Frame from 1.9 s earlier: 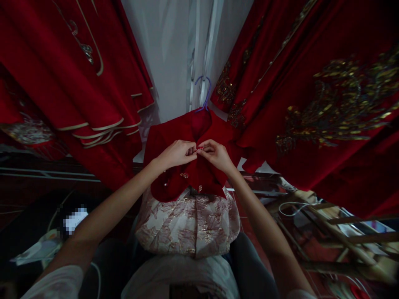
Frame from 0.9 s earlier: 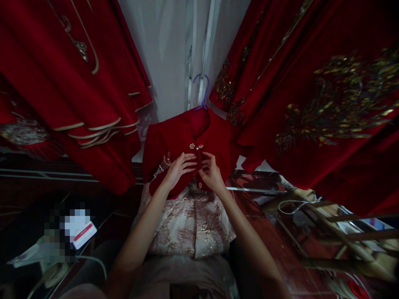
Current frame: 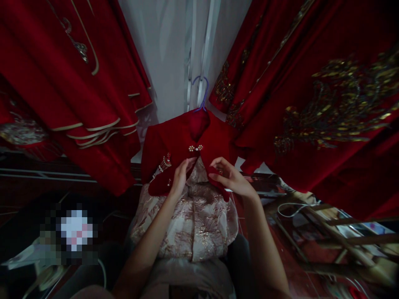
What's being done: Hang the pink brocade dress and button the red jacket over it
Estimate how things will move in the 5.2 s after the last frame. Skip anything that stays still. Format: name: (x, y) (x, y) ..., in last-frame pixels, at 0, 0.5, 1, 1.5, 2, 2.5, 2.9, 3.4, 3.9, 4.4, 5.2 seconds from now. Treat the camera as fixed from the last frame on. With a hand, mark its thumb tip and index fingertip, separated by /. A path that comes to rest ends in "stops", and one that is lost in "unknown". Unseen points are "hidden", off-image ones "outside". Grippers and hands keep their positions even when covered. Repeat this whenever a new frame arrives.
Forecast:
left hand: (186, 161)/(194, 159) (166, 162)/(167, 159) (167, 162)/(169, 158) (169, 163)/(169, 159) (169, 183)/(164, 179) (170, 187)/(172, 184) (173, 189)/(175, 185) (175, 187)/(175, 184) (170, 185)/(168, 180) (177, 186)/(175, 185) (172, 160)/(175, 158)
right hand: (211, 175)/(212, 167) (181, 170)/(187, 164) (175, 160)/(173, 159) (175, 159)/(172, 159) (193, 177)/(191, 174) (188, 187)/(190, 182) (180, 186)/(182, 184) (180, 182)/(180, 182) (183, 183)/(185, 178) (180, 184)/(181, 182) (194, 190)/(194, 187)

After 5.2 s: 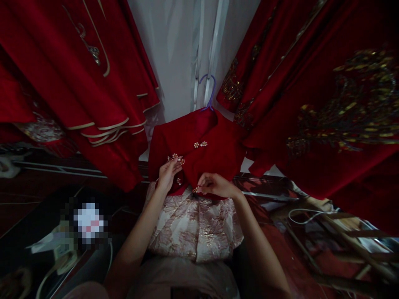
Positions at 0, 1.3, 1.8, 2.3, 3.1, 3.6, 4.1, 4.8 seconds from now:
red jacket with floral clasps: (195, 151) (197, 161) (198, 160) (199, 127) (161, 165) stops
pink brocade dress: (193, 224) (193, 224) (193, 224) (192, 206) stops
left hand: (178, 159)/(181, 157) (203, 148)/(203, 146) (203, 146)/(202, 147) (180, 141)/(175, 138) (170, 133)/(168, 132) (161, 152)/(162, 155) (201, 157)/(199, 158) (182, 158)/(184, 159)
right hand: (199, 190)/(199, 187) (205, 203)/(203, 196) (208, 160)/(209, 153) (216, 137)/(229, 134) (249, 128)/(246, 134) (243, 153)/(242, 158) (238, 158)/(236, 161) (264, 155)/(264, 158)

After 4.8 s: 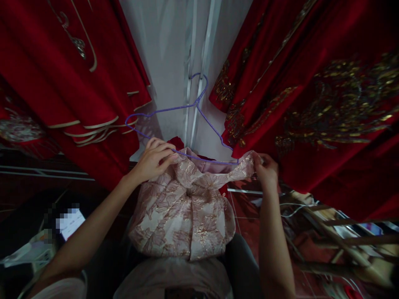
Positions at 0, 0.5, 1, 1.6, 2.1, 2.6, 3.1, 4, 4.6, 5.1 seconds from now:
red jacket with floral clasps: (176, 144) (176, 144) (176, 144) (176, 144) (176, 144) (176, 144) (154, 168) (147, 163) (151, 164) (174, 153)
purple hanger: (196, 105) (196, 105) (206, 107) (206, 107) (204, 106) stops
left hand: (176, 158)/(177, 159) (182, 160)/(183, 159) (196, 161)/(196, 162) (145, 136)/(144, 141) (152, 128)/(155, 129) (149, 118)/(157, 123) (174, 152)/(172, 152) (171, 113)/(167, 115) (175, 115)/(171, 117) (187, 127)/(183, 129)
right hand: (254, 154)/(255, 157) (260, 153)/(258, 153) (235, 132)/(235, 133) (238, 129)/(239, 133) (237, 129)/(238, 134) (233, 132)/(234, 137) (233, 132)/(233, 137) (238, 134)/(241, 140) (237, 134)/(241, 141) (221, 138)/(231, 143)

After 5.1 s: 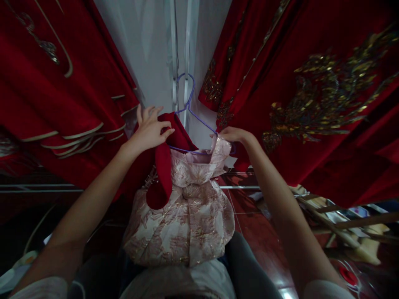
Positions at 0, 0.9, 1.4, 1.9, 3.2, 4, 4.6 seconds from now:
red jacket with floral clasps: (163, 158) (177, 136) (179, 139) (181, 139) (170, 141) (174, 144) (174, 144)
left hand: (176, 130)/(172, 132) (169, 128)/(167, 132) (172, 133)/(168, 135) (174, 135)/(170, 136) (190, 147)/(187, 142) (183, 156)/(182, 151) (186, 156)/(186, 156)
right hand: (211, 138)/(222, 143) (212, 125)/(213, 120) (245, 138)/(244, 134) (246, 143)/(242, 142) (195, 153)/(196, 152) (192, 151)/(195, 150) (191, 153)/(193, 151)

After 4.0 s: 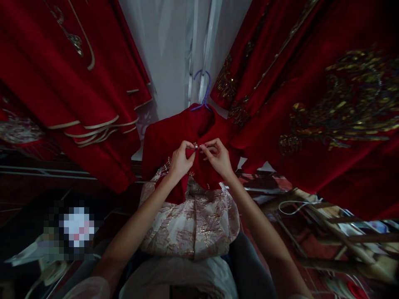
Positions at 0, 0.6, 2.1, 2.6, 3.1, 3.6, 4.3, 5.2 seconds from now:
red jacket with floral clasps: (189, 139) (189, 139) (190, 147) (191, 149) (188, 149) (188, 148) (188, 144) (189, 150)
left hand: (193, 153)/(193, 147) (197, 152)/(197, 152) (195, 165)/(197, 158) (183, 163)/(186, 160) (171, 157)/(167, 155) (170, 155)/(170, 156) (170, 158)/(171, 153) (175, 183)/(172, 178)
right hand: (204, 148)/(207, 147) (203, 149)/(204, 148) (207, 167)/(208, 153) (191, 175)/(192, 174) (185, 169)/(187, 167) (180, 164)/(182, 162) (174, 155)/(176, 154) (194, 176)/(190, 174)

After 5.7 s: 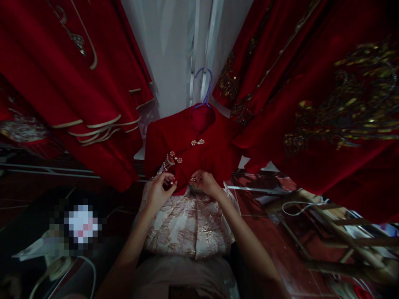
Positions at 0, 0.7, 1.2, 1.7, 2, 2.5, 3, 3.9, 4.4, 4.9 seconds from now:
left hand: (175, 183)/(174, 178) (179, 183)/(180, 178) (181, 184)/(180, 180) (180, 185)/(181, 182) (174, 177)/(173, 175) (183, 185)/(183, 182) (184, 184)/(182, 184) (177, 157)/(178, 156) (180, 156)/(179, 154) (181, 155)/(184, 153)
right hand: (191, 183)/(192, 178) (185, 185)/(187, 182) (183, 181)/(183, 179) (184, 180)/(184, 178) (199, 167)/(199, 167) (187, 183)/(188, 178) (184, 183)/(187, 182) (193, 189)/(193, 186) (193, 187)/(194, 185) (194, 191)/(194, 188)

